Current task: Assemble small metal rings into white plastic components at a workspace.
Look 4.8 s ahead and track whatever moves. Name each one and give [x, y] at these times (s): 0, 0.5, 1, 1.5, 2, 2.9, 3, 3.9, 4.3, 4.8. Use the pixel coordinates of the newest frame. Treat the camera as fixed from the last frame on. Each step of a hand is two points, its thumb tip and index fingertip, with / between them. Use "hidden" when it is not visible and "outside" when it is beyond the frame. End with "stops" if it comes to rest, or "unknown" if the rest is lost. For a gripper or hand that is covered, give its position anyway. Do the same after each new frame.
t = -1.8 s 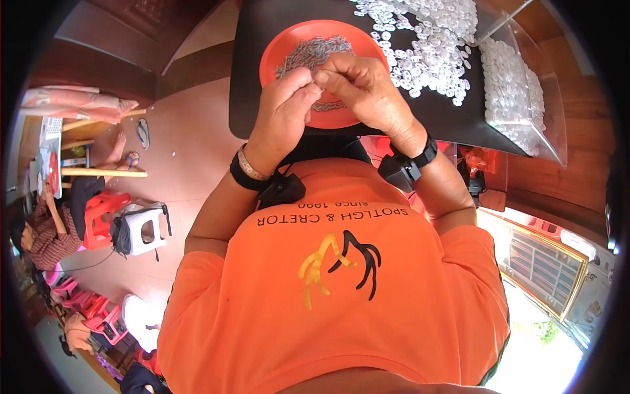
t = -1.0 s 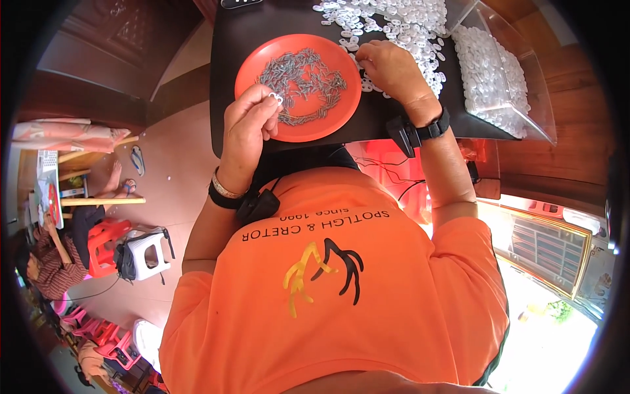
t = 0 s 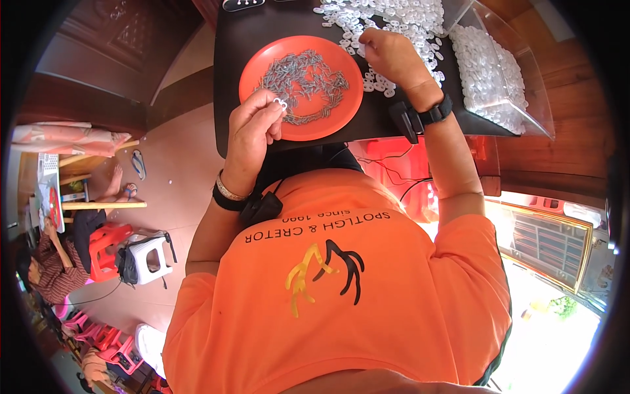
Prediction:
white plastic clip half: [281, 103] [298, 92] [290, 93] [298, 92] [300, 99] [303, 100] [302, 99] stops
white plastic clip half: [362, 50] [318, 70] [301, 80] [303, 89] hidden hidden hidden hidden [307, 86] [305, 88]
left hand: [275, 104]/[275, 119] [297, 92]/[302, 105] [291, 94]/[294, 108] [295, 92]/[302, 102] [293, 98]/[302, 109] [301, 100]/[306, 110] [298, 101]/[304, 111] [300, 101]/[307, 109] [294, 100]/[297, 111] [297, 102]/[298, 113]
right hand: [367, 43]/[364, 40] [326, 67]/[314, 63] [311, 79]/[299, 73] [308, 86]/[295, 84] [307, 97]/[299, 93] [307, 93]/[311, 100] [308, 90]/[310, 97] [311, 101]/[307, 96] [319, 86]/[311, 79] [316, 88]/[308, 81]

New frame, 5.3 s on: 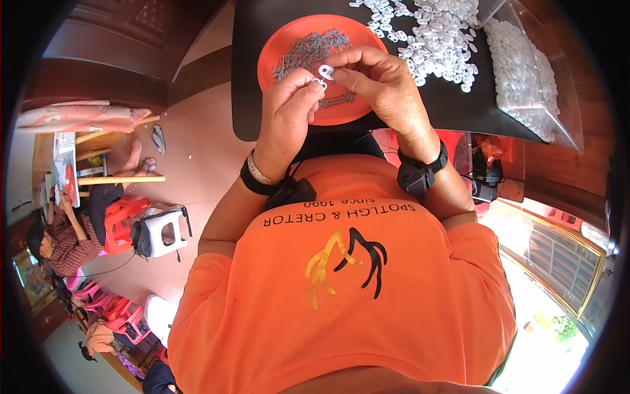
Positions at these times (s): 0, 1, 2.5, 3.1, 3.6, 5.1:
white plastic clip half: hidden hidden hidden hidden [347, 68] [306, 78]
left hand: [317, 83]/[321, 98] [311, 72]/[323, 84] [299, 78]/[316, 84] [298, 85]/[314, 93] [326, 79]/[332, 88] [307, 79]/[309, 88]
right hand: [338, 74]/[330, 64] [316, 101]/[318, 73] [491, 18]/[495, 7] [397, 32]/[399, 32] [354, 66]/[352, 70] [332, 47]/[336, 63]

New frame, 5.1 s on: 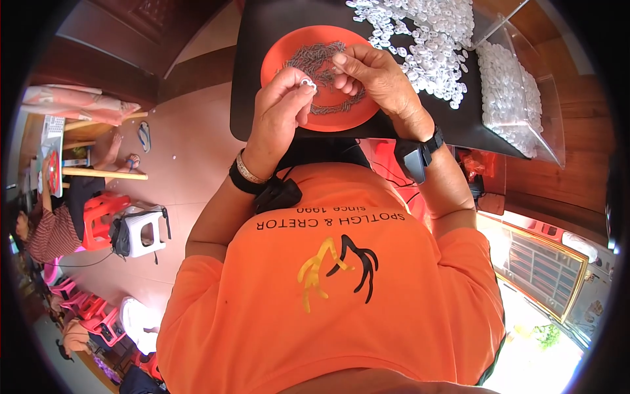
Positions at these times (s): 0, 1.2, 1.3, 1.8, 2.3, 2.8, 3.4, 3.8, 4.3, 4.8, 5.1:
white plastic clip half: [309, 84] [321, 90] [321, 90] [323, 87] [324, 92] [325, 91] [323, 86] [322, 88] [302, 81] [301, 85] [315, 86]
left hand: [310, 85]/[311, 94] [322, 90]/[318, 104] [323, 90]/[318, 104] [323, 87]/[321, 100] [321, 91]/[320, 103] [326, 93]/[321, 104] [322, 88]/[319, 99] [322, 91]/[317, 103] [301, 83]/[300, 97] [297, 86]/[298, 99] [314, 87]/[313, 98]
right hand: [336, 57]/[337, 73] [323, 80]/[323, 89] [322, 81]/[323, 89] [329, 74]/[327, 88] [330, 84]/[328, 93] [329, 82]/[333, 92] [333, 76]/[328, 80] [329, 85]/[329, 87] [393, 41]/[392, 38] [401, 45]/[399, 39] [395, 42]/[391, 33]

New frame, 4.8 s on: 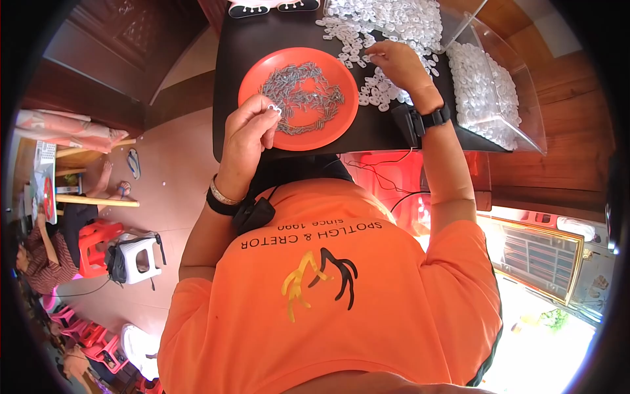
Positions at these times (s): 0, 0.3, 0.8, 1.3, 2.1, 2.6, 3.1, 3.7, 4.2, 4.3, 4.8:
white plastic clip half: [275, 108] [288, 109] [286, 103] [280, 105] [284, 107] [284, 109] [287, 110] [288, 114] stops
white plastic clip half: hidden hidden [300, 88] [292, 96] [296, 90] [293, 96] [285, 103] [288, 106] [289, 107] [290, 108] [289, 113]
left hand: [271, 110]/[272, 122] [287, 109]/[287, 120] [283, 103]/[286, 118] [275, 106]/[281, 118] [279, 108]/[278, 123] [280, 110]/[279, 125] [282, 110]/[282, 123] [278, 104]/[290, 113] [274, 103]/[290, 112] [275, 104]/[289, 110] [270, 107]/[286, 114]
right hand: [371, 58]/[369, 52] [364, 55]/[360, 48] [309, 84]/[299, 78] [298, 94]/[289, 88] [304, 87]/[296, 82] [300, 92]/[291, 89] [296, 102]/[287, 97] [289, 122]/[286, 102] [284, 119]/[288, 101] [283, 119]/[288, 104] [284, 125]/[286, 111]

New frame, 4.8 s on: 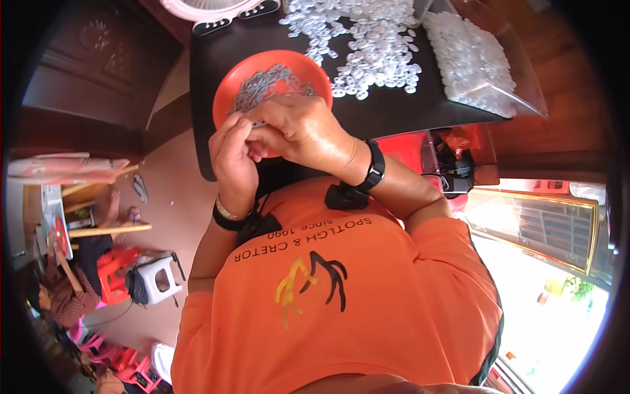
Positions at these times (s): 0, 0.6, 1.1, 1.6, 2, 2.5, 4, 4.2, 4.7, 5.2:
white plastic clip half: hidden hidden hidden [316, 64] [297, 89] [272, 124] [251, 134] stops
left hand: [240, 120]/[259, 123] [226, 132]/[240, 128] [239, 139]/[250, 137] [244, 116]/[254, 117] [281, 129]/[279, 136] [276, 129]/[277, 141] [249, 135]/[257, 150] stops
right hand: [255, 135]/[254, 121] [423, 10]/outside [336, 50]/[340, 47] [318, 64]/[316, 61] [280, 119]/[281, 120] [282, 126]/[280, 125] [297, 99]/[290, 98] [298, 92]/[294, 88] [292, 94]/[288, 91] [287, 74]/[286, 70]

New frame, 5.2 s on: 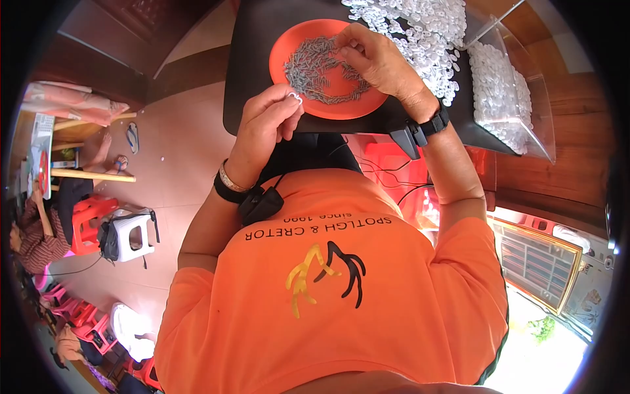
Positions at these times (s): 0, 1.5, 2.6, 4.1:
white plastic clip half: [296, 97] [320, 75] [329, 86] [328, 98]
left hand: [293, 98]/[297, 114] [317, 75]/[323, 89] [326, 89]/[330, 92] [327, 98]/[324, 113]
right hand: [344, 51]/[341, 47] [336, 59]/[336, 77] [328, 63]/[328, 85] [340, 92]/[340, 91]

